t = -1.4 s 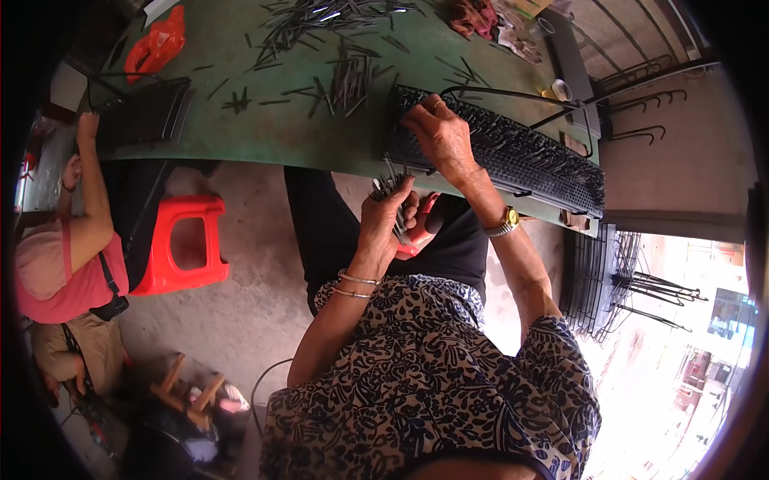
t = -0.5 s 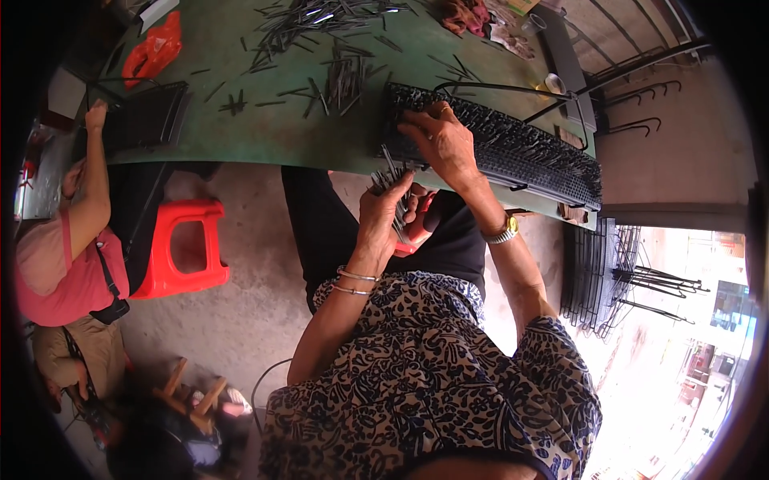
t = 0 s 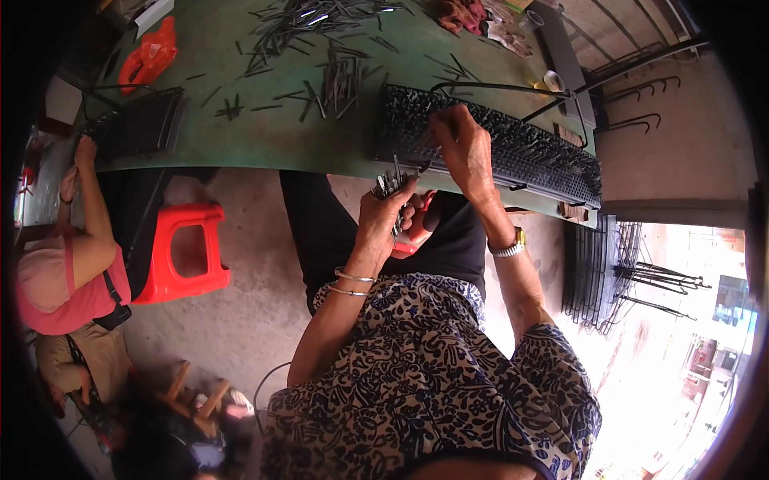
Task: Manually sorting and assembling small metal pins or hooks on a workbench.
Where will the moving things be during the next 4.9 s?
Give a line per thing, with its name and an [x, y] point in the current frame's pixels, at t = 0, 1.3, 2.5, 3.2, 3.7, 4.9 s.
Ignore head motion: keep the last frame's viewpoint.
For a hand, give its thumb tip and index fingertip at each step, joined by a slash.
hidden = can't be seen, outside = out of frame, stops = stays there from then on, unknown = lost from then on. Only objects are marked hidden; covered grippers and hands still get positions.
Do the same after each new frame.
left hand: [415, 181]/[415, 185] [407, 186]/[416, 187] [404, 180]/[405, 181] [402, 176]/[407, 175] [414, 179]/[414, 176] [409, 170]/[411, 171]
right hand: [431, 129]/[433, 124] [410, 115]/[412, 111] [402, 133]/[403, 120] [416, 130]/[418, 123] [420, 171]/[418, 165] [440, 126]/[445, 122]

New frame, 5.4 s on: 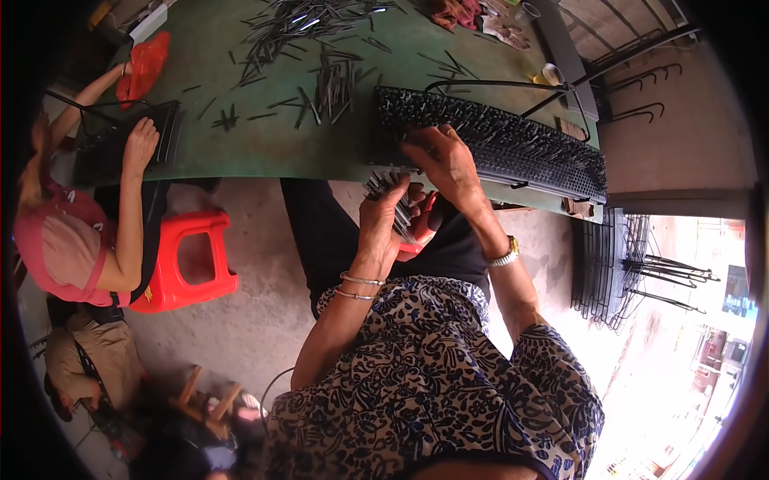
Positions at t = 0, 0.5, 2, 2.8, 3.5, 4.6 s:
left hand: [406, 176]/[406, 177] [408, 175]/[411, 171] [413, 176]/[413, 179] [412, 182]/[418, 184] [418, 182]/[420, 193] [393, 173]/[402, 175]
right hand: [411, 149]/[414, 134] [443, 122]/[448, 118] [420, 133]/[425, 128] [430, 125]/[431, 122] [428, 144]/[430, 131] [428, 138]/[430, 126]

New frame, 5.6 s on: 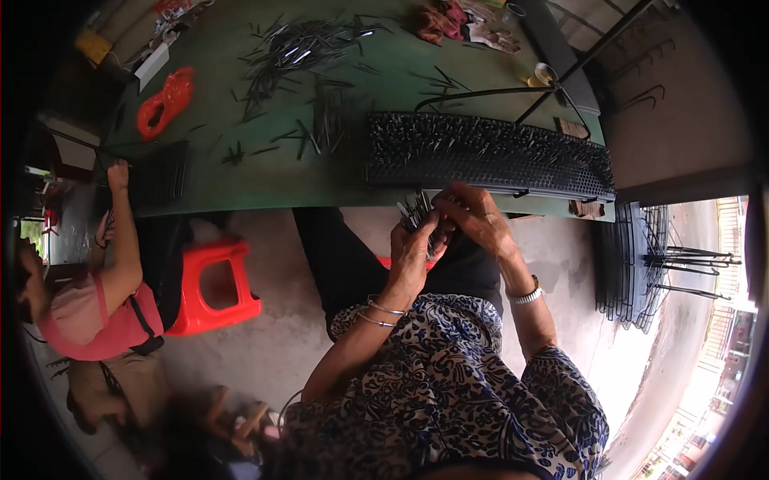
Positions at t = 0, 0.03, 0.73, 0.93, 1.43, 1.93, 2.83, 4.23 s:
bundle of thin metal pins: [418, 215] [417, 215] [400, 212] [408, 214] [400, 210] [397, 215] stops
left hand: [436, 212]/[439, 217] [435, 211]/[439, 216] [419, 207]/[420, 209] [423, 206]/[426, 214] [420, 200]/[423, 203] [415, 204]/[421, 211] [416, 207]/[419, 204] [410, 205]/[415, 213]
right hand: [442, 204]/[441, 200] [443, 204]/[442, 200] [430, 150]/[431, 145] [430, 162]/[430, 155] [442, 175]/[444, 174] [420, 147]/[427, 143] [435, 142]/[439, 140] [420, 156]/[420, 150]

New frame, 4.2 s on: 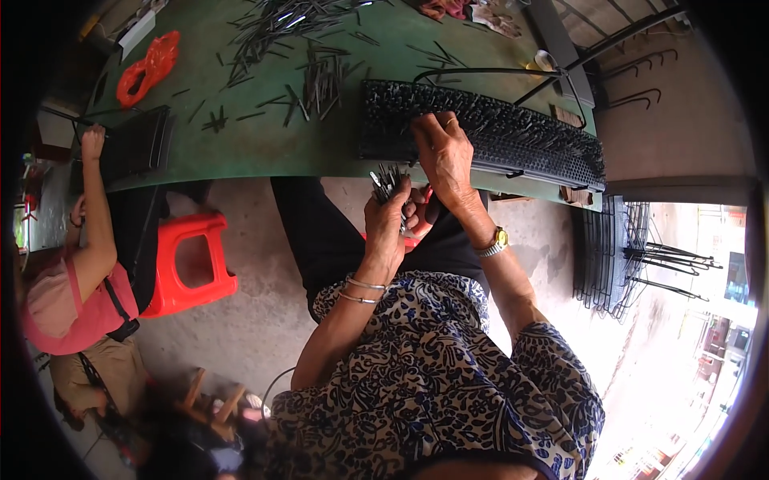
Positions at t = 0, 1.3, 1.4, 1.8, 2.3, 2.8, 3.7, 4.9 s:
bundle of thin metal pins: [388, 187] [393, 187] [394, 187] [402, 187] [402, 186] [399, 183] [407, 182] [407, 178]
left hand: [408, 178]/[411, 186] [418, 182]/[417, 181] [419, 180]/[420, 184] [424, 181]/[426, 186] [423, 177]/[425, 181] [420, 173]/[422, 178] [430, 173]/[434, 190] [423, 168]/[431, 180]
right hand: [420, 129]/[421, 122] [421, 124]/[419, 117] [425, 127]/[423, 119] [424, 129]/[424, 122] [424, 140]/[425, 129] [461, 119]/[463, 116] [437, 122]/[437, 113] [442, 129]/[449, 119]

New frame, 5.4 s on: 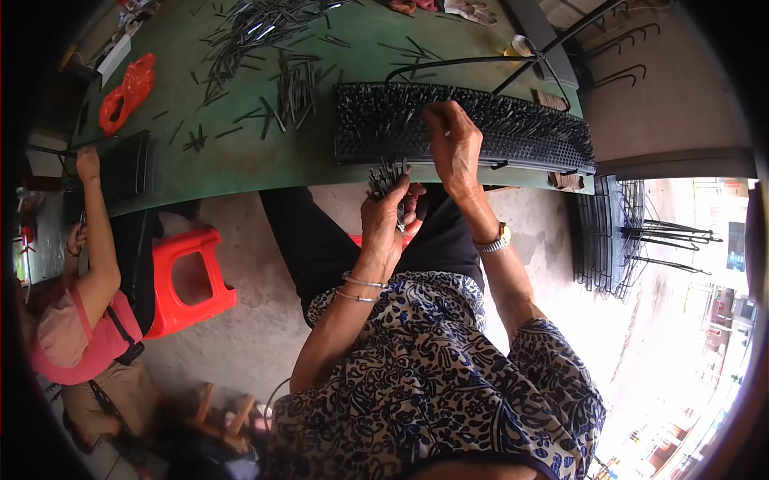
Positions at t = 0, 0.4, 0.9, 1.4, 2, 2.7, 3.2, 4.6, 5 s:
right hand: [429, 115]/[430, 111] [419, 113]/[419, 108] [408, 133]/[408, 119] [424, 133]/[430, 127] [410, 150]/[409, 141] [402, 132]/[400, 121] [411, 171]/[409, 169] [419, 149]/[420, 145] [443, 111]/[444, 107]

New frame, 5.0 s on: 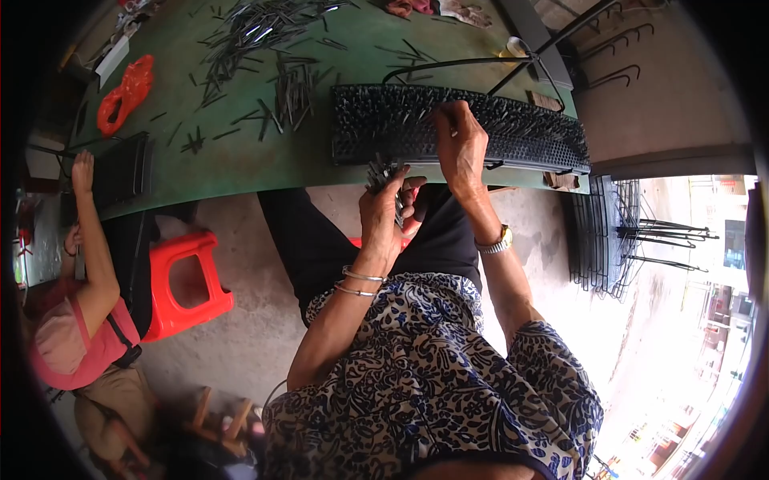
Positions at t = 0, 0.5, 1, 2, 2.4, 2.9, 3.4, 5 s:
right hand: [440, 113]/[442, 109] [420, 119]/[420, 114] [421, 120]/[420, 113] [417, 122]/[417, 117] [417, 161]/[415, 156] [423, 120]/[423, 118] [409, 133]/[412, 124] [448, 115]/[450, 113]

